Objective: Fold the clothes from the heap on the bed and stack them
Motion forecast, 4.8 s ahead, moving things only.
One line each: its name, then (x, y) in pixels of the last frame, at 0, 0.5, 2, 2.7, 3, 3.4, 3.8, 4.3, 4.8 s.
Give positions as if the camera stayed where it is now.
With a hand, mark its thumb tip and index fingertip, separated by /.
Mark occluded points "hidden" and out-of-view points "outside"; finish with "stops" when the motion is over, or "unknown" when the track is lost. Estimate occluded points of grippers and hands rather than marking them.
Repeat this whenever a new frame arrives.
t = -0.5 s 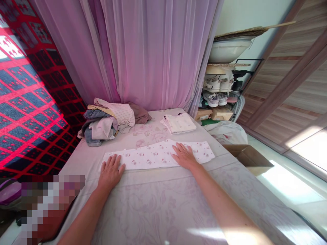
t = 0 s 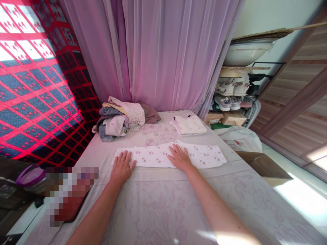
white patterned pants: (166, 155) (167, 156) (177, 156) (168, 155) (166, 154) (167, 154) (165, 154) stops
right hand: (168, 154)/(169, 147) (174, 162)/(174, 154) (182, 168)/(180, 163) (193, 154)/(191, 147) (199, 150)/(197, 146) (210, 145)/(209, 145) (210, 143)/(209, 144) (197, 144)/(195, 145) (196, 141)/(194, 143)

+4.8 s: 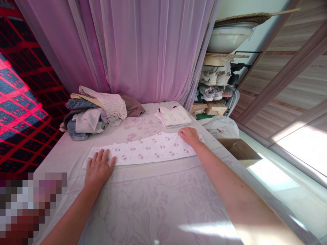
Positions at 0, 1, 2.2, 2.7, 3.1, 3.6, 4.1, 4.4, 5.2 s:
left hand: (113, 158)/(107, 151) (113, 158)/(107, 151) (144, 159)/(145, 152) (175, 152)/(176, 153) (178, 152)/(176, 155) (167, 135)/(168, 134) (166, 134)/(167, 133) (178, 151)/(175, 143) (169, 151)/(169, 144)
right hand: (180, 133)/(178, 135) (171, 135)/(170, 136) (201, 142)/(202, 140) (202, 142)/(202, 138) (204, 142)/(203, 138) (201, 139)/(202, 134) (201, 139)/(201, 133) (201, 140)/(200, 132) (185, 143)/(184, 137)

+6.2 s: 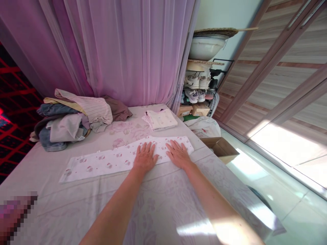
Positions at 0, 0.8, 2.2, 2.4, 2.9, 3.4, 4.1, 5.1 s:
left hand: (157, 155)/(154, 145) (154, 157)/(152, 148) (110, 168)/(106, 157) unknown
right hand: (167, 152)/(166, 145) (174, 152)/(174, 145) (152, 139)/(150, 136) (149, 138)/(147, 136) (148, 135)/(149, 136) (143, 144)/(144, 138) (141, 156)/(143, 147) (121, 160)/(124, 151)

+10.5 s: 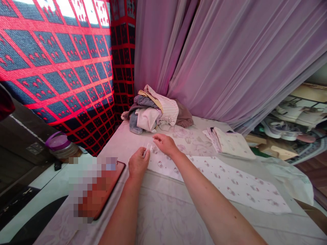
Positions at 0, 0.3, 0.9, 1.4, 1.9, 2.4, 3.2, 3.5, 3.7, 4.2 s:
white patterned pants: (206, 174) (205, 172) (211, 174) (206, 174) (207, 173) (208, 173) (222, 179) (228, 179) (227, 177) (229, 180)
left hand: (148, 151)/(147, 151) (146, 154)/(149, 147) (159, 159)/(154, 148) (159, 158)/(152, 147) (160, 158)/(152, 147) (143, 153)/(141, 153) (175, 154)/(173, 151) (202, 166)/(201, 162) (209, 171)/(206, 167) (189, 166)/(186, 154)
right hand: (155, 141)/(153, 140) (163, 160)/(162, 152) (184, 167)/(185, 157) (194, 166)/(195, 157) (200, 165)/(201, 156) (192, 177)/(191, 165) (221, 180)/(211, 170) (230, 184)/(218, 176) (231, 183)/(219, 175) (217, 184)/(209, 173)

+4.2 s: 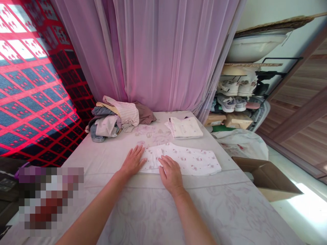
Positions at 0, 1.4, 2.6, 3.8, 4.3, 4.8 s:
white patterned pants: (176, 160) (168, 158) (160, 159) (177, 158) stops
left hand: (145, 158)/(144, 148) (120, 149)/(124, 145) (104, 154)/(108, 152) (150, 156)/(151, 151) (139, 151)/(141, 149) (141, 168)/(141, 155)
right hand: (162, 166)/(159, 159) (129, 141)/(128, 134) (137, 154)/(137, 154) (159, 155)/(162, 148) (165, 160)/(166, 150) (166, 160)/(167, 150)

